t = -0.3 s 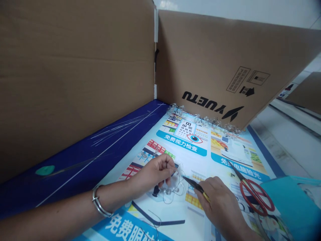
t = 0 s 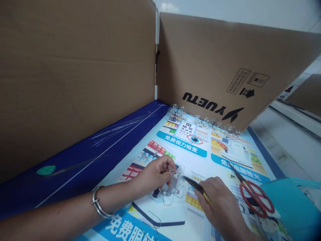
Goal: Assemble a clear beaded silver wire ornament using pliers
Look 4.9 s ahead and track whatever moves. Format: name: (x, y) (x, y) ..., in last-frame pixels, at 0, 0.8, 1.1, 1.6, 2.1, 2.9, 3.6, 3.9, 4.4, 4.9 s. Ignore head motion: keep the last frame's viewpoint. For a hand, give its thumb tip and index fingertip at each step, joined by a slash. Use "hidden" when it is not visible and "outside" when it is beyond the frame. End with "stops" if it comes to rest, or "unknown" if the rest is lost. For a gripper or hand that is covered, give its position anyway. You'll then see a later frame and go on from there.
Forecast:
yellow-handled needle-nose pliers: (201, 189) (199, 176) (195, 174) (201, 177) (192, 189) (195, 185) stops
right hand: (199, 190)/(200, 192) (199, 179)/(199, 175) (199, 176)/(199, 174) (199, 179)/(199, 176) (187, 190)/(192, 200) (191, 184)/(195, 195) (190, 185)/(193, 195) (189, 185)/(190, 193) (188, 185)/(191, 195) (189, 184)/(190, 188)

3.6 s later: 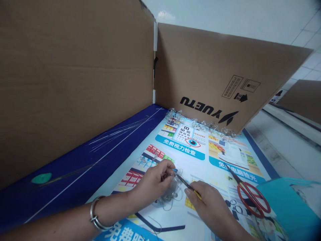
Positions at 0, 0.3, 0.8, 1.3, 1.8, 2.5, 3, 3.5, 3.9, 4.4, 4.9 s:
yellow-handled needle-nose pliers: (193, 189) (192, 189) (191, 189) (192, 189) (189, 189) (189, 190) (189, 192) (188, 193) (187, 193) (188, 193) (188, 190)
beaded silver wire ornament: (171, 191) (171, 190) (171, 190) (171, 187) (171, 194) (172, 200) (172, 199) (172, 201) (175, 199) (175, 198) (176, 197)
left hand: (171, 177)/(174, 171) (169, 178)/(174, 170) (171, 179)/(174, 171) (173, 176)/(173, 178) (173, 170)/(175, 174) (174, 176)/(174, 180) (171, 174)/(170, 178) (171, 175)/(169, 179) (170, 177)/(169, 181) (170, 176)/(169, 180) (170, 174)/(168, 176)
right hand: (189, 189)/(193, 199) (188, 189)/(190, 197) (187, 188)/(191, 198) (188, 188)/(189, 192) (186, 189)/(189, 193) (186, 191)/(188, 192) (187, 194)/(190, 196) (186, 194)/(189, 196) (186, 194)/(189, 194) (187, 195)/(189, 197) (188, 191)/(190, 194)

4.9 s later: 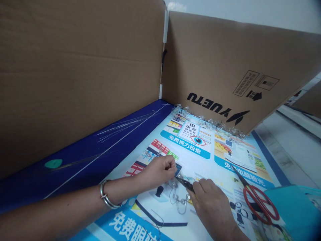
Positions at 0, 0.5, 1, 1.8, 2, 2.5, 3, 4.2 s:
yellow-handled needle-nose pliers: (193, 188) (193, 187) (194, 188) (194, 188) (195, 187) (203, 177) stops
right hand: (192, 189)/(194, 193) (192, 188)/(195, 193) (191, 189)/(195, 193) (192, 189)/(195, 191) (193, 188)/(196, 191) (200, 178)/(202, 175) (193, 184)/(191, 174) (188, 181)/(185, 186)

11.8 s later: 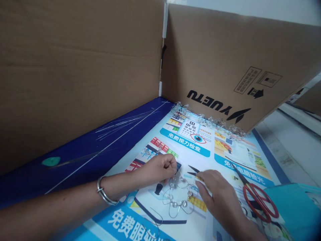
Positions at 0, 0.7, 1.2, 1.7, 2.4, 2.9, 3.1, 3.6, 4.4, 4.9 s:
yellow-handled needle-nose pliers: (202, 175) (205, 177) (208, 172) (199, 187) (193, 188) (191, 193) stops
beaded silver wire ornament: (180, 193) (179, 192) (178, 192) (178, 194) (174, 199) (173, 203) (174, 203) (174, 199) stops
left hand: (177, 172)/(175, 172) (174, 171)/(174, 172) (175, 171)/(173, 172) (175, 172)/(174, 170) (177, 176)/(177, 173) (173, 179)/(177, 182) (171, 192)/(177, 186) (172, 189)/(177, 180) (179, 177)/(175, 181) (180, 178)/(175, 183)
right hand: (200, 183)/(197, 176) (213, 188)/(207, 176) (213, 183)/(209, 167) (200, 192)/(197, 183) (197, 194)/(193, 187) (194, 198)/(191, 193) (194, 200)/(191, 194) (194, 197)/(192, 189) (194, 197)/(190, 190) (192, 199)/(189, 190)

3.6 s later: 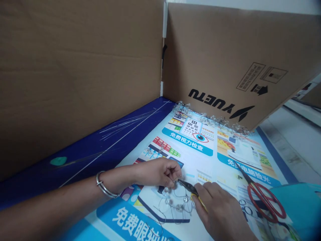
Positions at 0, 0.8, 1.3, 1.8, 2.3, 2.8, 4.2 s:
left hand: (175, 188)/(179, 179) (181, 176)/(177, 180) stops

